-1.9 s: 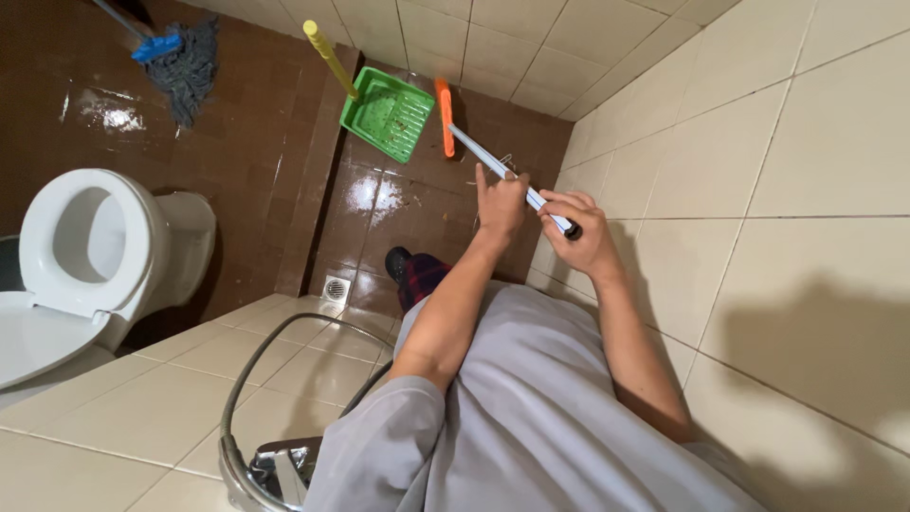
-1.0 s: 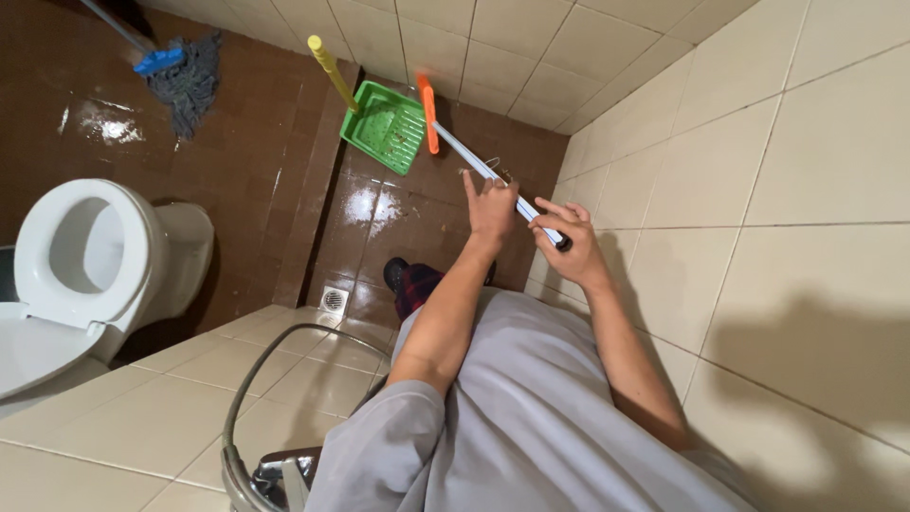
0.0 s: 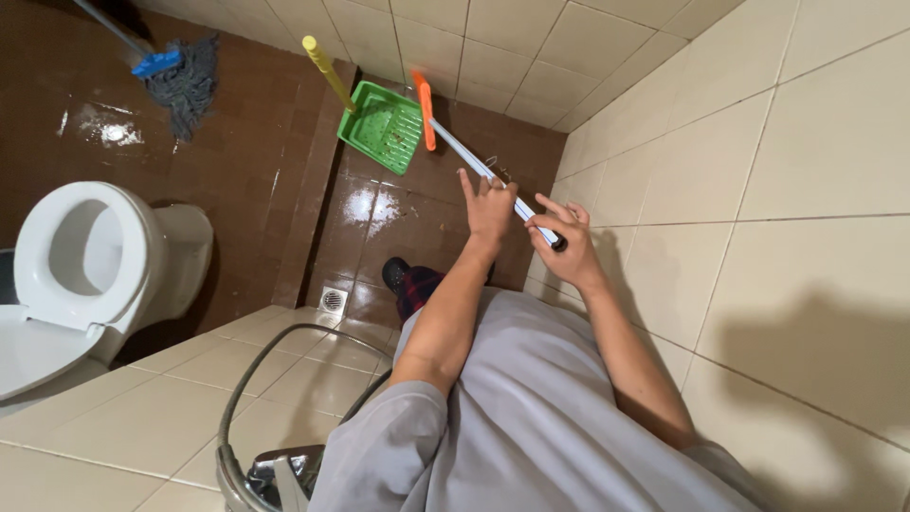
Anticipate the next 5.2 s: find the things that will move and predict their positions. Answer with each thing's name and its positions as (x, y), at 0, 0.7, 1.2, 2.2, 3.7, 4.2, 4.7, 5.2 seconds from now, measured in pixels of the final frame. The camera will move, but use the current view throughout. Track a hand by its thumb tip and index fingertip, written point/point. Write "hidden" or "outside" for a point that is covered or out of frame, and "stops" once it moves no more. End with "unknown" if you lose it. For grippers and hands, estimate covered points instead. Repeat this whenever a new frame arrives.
orange broom with long handle: (465, 154) (452, 153) (525, 163) (568, 183) (572, 200) (567, 202) (529, 187) (595, 213)
left hand: (506, 199)/(508, 193) (493, 199)/(498, 192) (560, 213)/(566, 205) (598, 242)/(606, 220) (582, 254)/(593, 226) (563, 254)/(574, 234) (537, 240)/(543, 220) (594, 268)/(598, 244)
right hand: (532, 235)/(531, 228) (527, 235)/(525, 226) (594, 250)/(595, 242) (639, 261)/(641, 256) (598, 254)/(599, 244) (587, 262)/(589, 246) (561, 251)/(563, 233) (627, 271)/(630, 259)

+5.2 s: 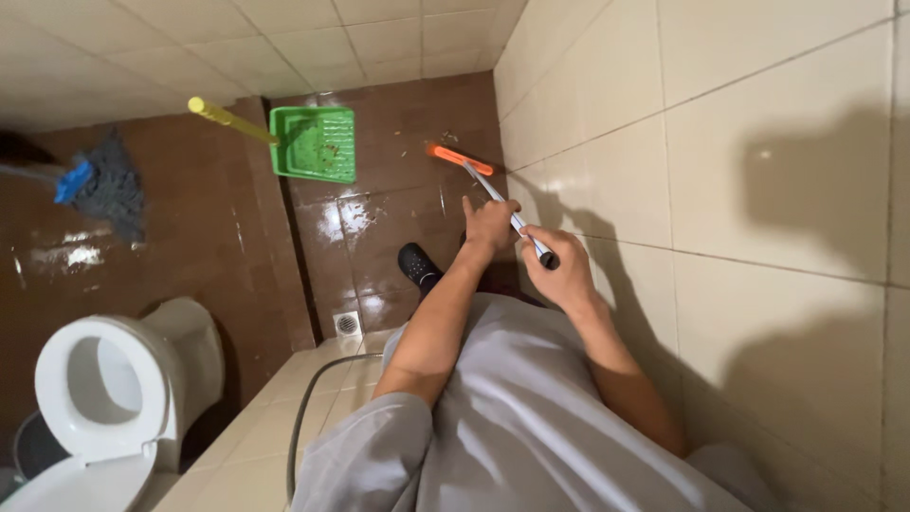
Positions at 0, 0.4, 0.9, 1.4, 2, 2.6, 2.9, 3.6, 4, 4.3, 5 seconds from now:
orange broom with long handle: (489, 189) (486, 194) (395, 198) (424, 186) (452, 190) (389, 191) (407, 176) (415, 185) (384, 177) (440, 162) (451, 141)
left hand: (519, 235)/(516, 210) (506, 236)/(509, 211) (443, 237)/(435, 211) (469, 228)/(464, 205) (484, 230)/(481, 210) (432, 223)/(435, 205) (449, 215)/(454, 199) (456, 226)/(457, 203) (436, 214)/(439, 199) (475, 208)/(479, 194) (487, 194)/(489, 181)
right hand: (526, 242)/(526, 229) (508, 240)/(510, 230) (433, 251)/(429, 239) (472, 237)/(468, 224) (483, 243)/(481, 227) (457, 246)/(452, 232) (482, 239)/(476, 223) (481, 240)/(476, 224) (471, 239)/(465, 222) (504, 232)/(501, 215) (519, 233)/(518, 215)

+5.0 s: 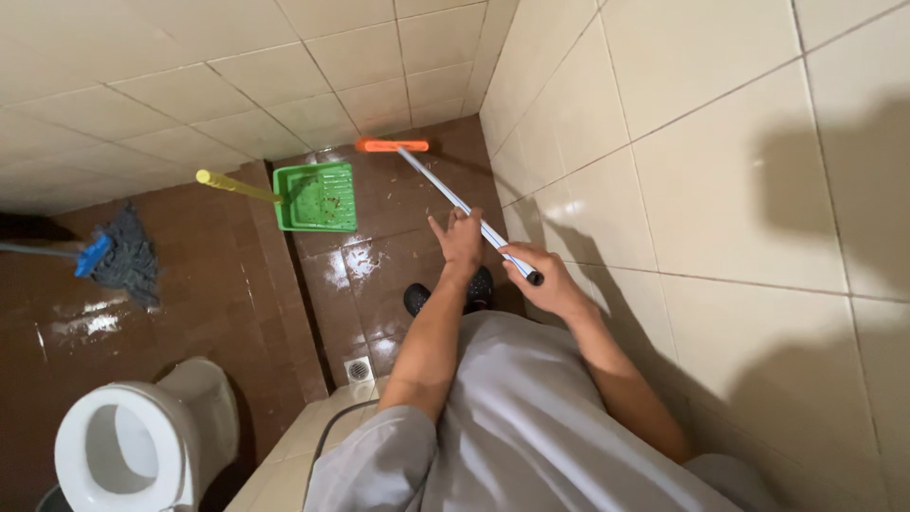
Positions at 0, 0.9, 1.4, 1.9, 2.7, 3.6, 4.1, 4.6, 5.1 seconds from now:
orange broom with long handle: (437, 183) (468, 201) (430, 204) (430, 187) (477, 199) (368, 230) (385, 224) (433, 213) (373, 231)
left hand: (477, 228)/(479, 216) (494, 239)/(500, 233) (468, 236)/(469, 228) (469, 229)/(470, 220) (501, 238)/(505, 231) (416, 255)/(417, 241) (431, 255)/(431, 245) (469, 245)/(468, 238) (420, 256)/(418, 247)
right hand: (507, 266)/(504, 249) (523, 268)/(522, 254) (495, 266)/(492, 252) (505, 272)/(498, 262) (529, 275)/(526, 263) (444, 285)/(438, 274) (458, 289)/(452, 278) (488, 281)/(485, 267) (446, 287)/(440, 276)

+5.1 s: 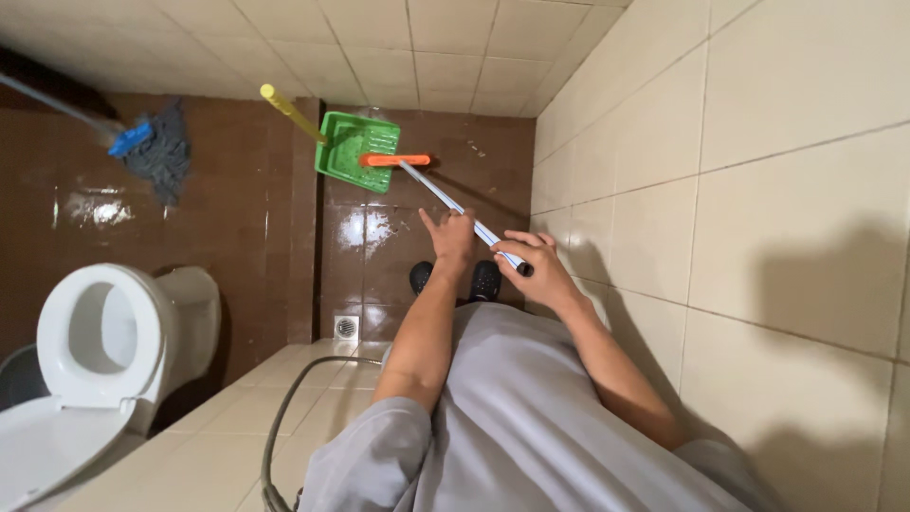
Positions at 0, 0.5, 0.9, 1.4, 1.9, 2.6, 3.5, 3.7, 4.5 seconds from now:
orange broom with long handle: (435, 191) (472, 189) (524, 194) (478, 192) (500, 186) (512, 189) (516, 196) (528, 198) (451, 188)
left hand: (468, 229)/(468, 221) (496, 240)/(498, 224) (535, 244)/(540, 232) (506, 228)/(500, 222) (519, 230)/(527, 214) (538, 241)/(539, 226) (532, 232)/(541, 231) (540, 238)/(550, 232) (491, 211)/(496, 194)
right hand: (498, 264)/(495, 252) (524, 269)/(522, 256) (557, 276)/(558, 265) (517, 263)/(516, 253) (549, 249)/(552, 238) (561, 256)/(559, 251) (562, 263)/(561, 257) (571, 264)/(571, 258) (539, 219)/(533, 215)

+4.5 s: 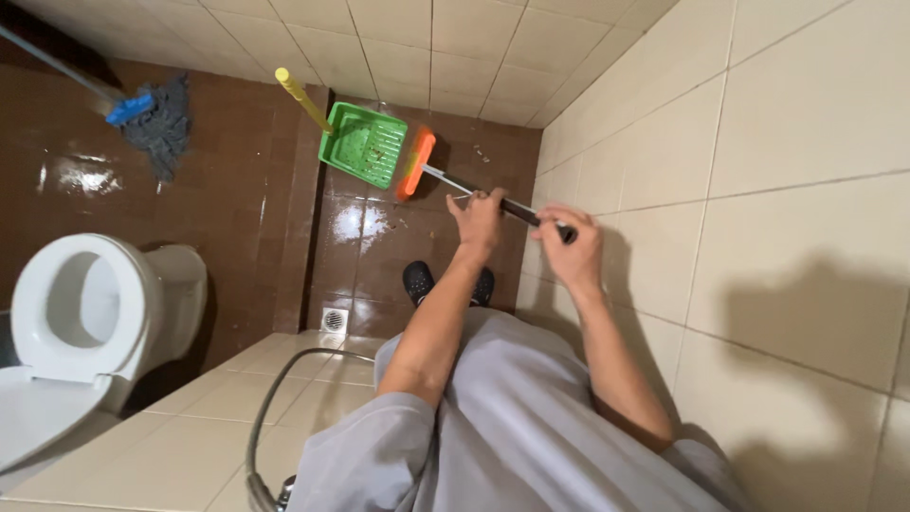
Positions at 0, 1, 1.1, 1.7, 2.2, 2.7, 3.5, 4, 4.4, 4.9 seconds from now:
orange broom with long handle: (461, 185) (480, 200) (479, 196) (510, 193) (505, 192) (468, 197) (467, 182) (502, 202) (478, 195) (449, 186)
left hand: (497, 212)/(504, 196) (524, 217)/(526, 204) (527, 213)/(529, 201) (525, 181)/(524, 168) (512, 194)/(517, 176) (516, 190)/(522, 174) (500, 192)/(507, 167) (534, 197)/(540, 187) (513, 194)/(522, 175) (487, 188)/(497, 172)
right hand: (548, 221)/(542, 217) (568, 209)/(563, 207) (559, 203)/(562, 203) (506, 149)/(522, 151) (514, 169)/(516, 171) (541, 161)/(540, 164) (531, 169)/(531, 166) (572, 166)/(568, 170) (549, 162)/(543, 167) (524, 161)/(519, 161)

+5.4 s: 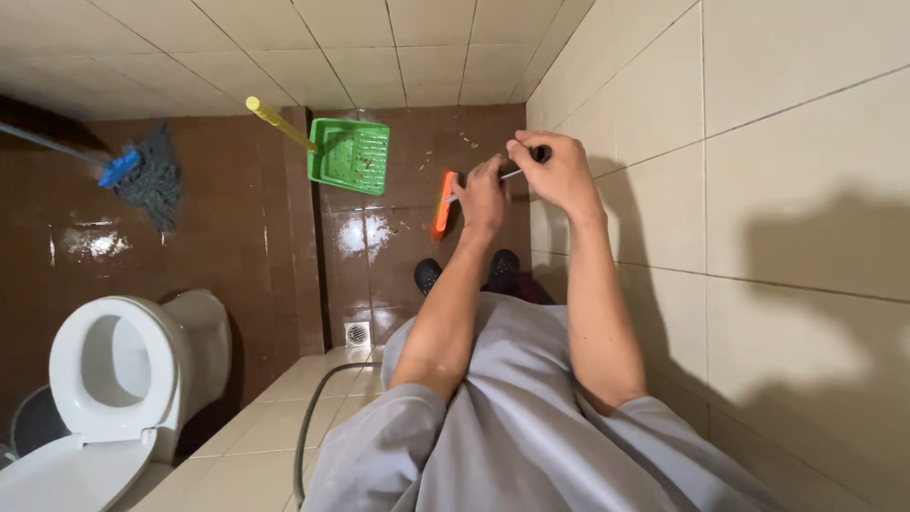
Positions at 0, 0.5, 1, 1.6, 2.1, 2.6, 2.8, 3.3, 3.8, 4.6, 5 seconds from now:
orange broom with long handle: (475, 186) (450, 183) (466, 195) (434, 186) (471, 178) (445, 184) (422, 180) (442, 188) (419, 191) (451, 182) (423, 182)
left hand: (500, 183)/(503, 159) (501, 174)/(495, 154) (516, 181)/(510, 159) (486, 177)/(486, 157) (521, 172)/(518, 143) (496, 174)/(497, 148) (477, 178)/(473, 152) (501, 173)/(495, 156) (482, 179)/(469, 153) (503, 167)/(505, 150) (476, 174)/(477, 150)
right hand: (513, 146)/(516, 146) (511, 147)/(508, 149) (533, 148)/(523, 160) (508, 152)/(500, 165) (523, 143)/(522, 155) (512, 144)/(518, 164) (491, 140)/(502, 163) (514, 131)/(516, 154) (488, 134)/(484, 146) (540, 122)/(531, 141) (507, 130)/(505, 155)

